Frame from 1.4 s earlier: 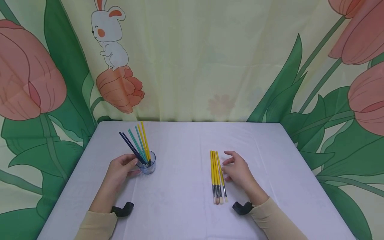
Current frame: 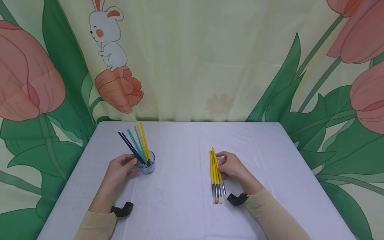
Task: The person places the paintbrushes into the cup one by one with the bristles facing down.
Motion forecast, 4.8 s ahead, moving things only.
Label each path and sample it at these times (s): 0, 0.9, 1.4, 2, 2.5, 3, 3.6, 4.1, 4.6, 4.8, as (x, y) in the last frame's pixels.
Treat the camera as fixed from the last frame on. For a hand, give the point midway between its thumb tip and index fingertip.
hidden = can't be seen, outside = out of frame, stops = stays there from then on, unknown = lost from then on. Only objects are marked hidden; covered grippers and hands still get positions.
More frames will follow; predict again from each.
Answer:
thin yellow paintbrush: (220, 173) (194, 160) (180, 149) (164, 136) (155, 140) (151, 145) (140, 146) stops
right hand: (219, 163) (196, 149) (184, 140) (168, 128) (158, 133) (152, 138) (152, 145) (163, 145) (175, 147) (180, 148)

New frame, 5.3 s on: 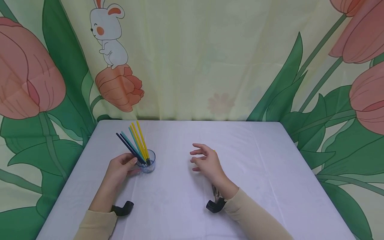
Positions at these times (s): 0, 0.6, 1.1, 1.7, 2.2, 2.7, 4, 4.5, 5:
yellow paintbrush with pale bristles: (218, 175) (218, 175) (218, 175) (218, 175) (220, 176) (220, 175) (188, 158) (173, 142) (162, 134)
right hand: (194, 152) (211, 154) (220, 158) (220, 165) (220, 166) (220, 166) (190, 147) (178, 133) (165, 127)

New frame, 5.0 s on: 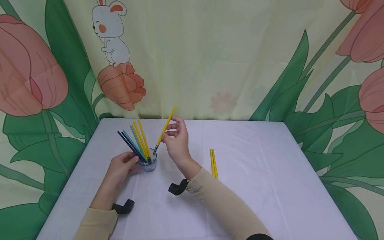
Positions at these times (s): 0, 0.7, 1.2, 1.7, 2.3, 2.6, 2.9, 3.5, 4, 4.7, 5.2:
yellow paintbrush with pale bristles: (163, 133) (154, 142) (149, 141) stops
yellow paintbrush with pinkish bristles: (216, 173) (216, 173) (216, 173) (216, 173) (216, 173) (216, 173) (216, 173) (216, 173) (216, 173) (216, 173) (221, 179)
right hand: (167, 126) (155, 136) (159, 140) (167, 142) (180, 143) (185, 144) (192, 148) (211, 152) (221, 157) (218, 165) (219, 167)

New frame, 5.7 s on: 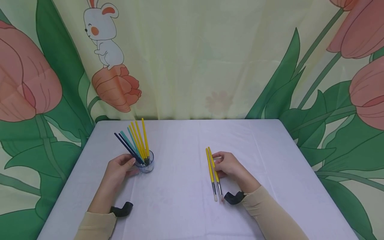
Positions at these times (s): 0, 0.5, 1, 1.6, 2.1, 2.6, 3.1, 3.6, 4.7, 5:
yellow paintbrush with pinkish bristles: (216, 175) (202, 168) (184, 155) (166, 136) (155, 141) (150, 143) stops
right hand: (215, 164) (202, 158) (189, 145) (172, 129) (158, 135) (153, 138) (160, 142) (173, 144) (210, 151) (212, 157)

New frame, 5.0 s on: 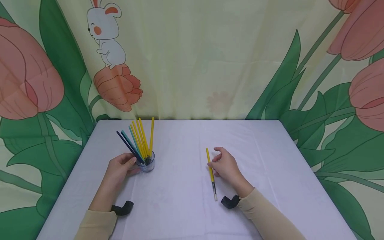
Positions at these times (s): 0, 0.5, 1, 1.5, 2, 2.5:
yellow paintbrush with wide white bristles: (211, 174) (213, 172) (206, 168) (189, 159) (173, 143) (162, 141)
right hand: (213, 157) (214, 161) (207, 155) (195, 145) (182, 132) (170, 131)

